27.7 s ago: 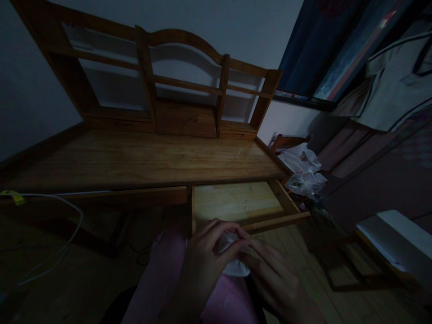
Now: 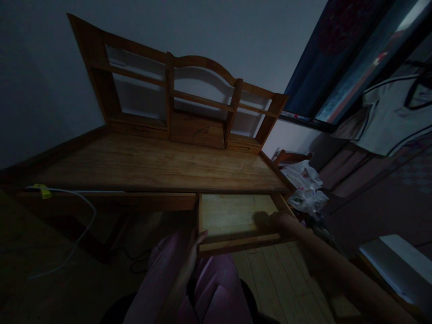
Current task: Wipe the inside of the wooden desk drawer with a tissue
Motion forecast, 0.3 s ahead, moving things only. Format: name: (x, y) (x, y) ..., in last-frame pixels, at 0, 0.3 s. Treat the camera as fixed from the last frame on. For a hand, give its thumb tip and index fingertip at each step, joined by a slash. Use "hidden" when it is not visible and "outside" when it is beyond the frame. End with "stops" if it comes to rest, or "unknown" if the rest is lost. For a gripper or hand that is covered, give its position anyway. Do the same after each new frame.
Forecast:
right hand: (269, 224)/(271, 222) (263, 230)/(263, 230)

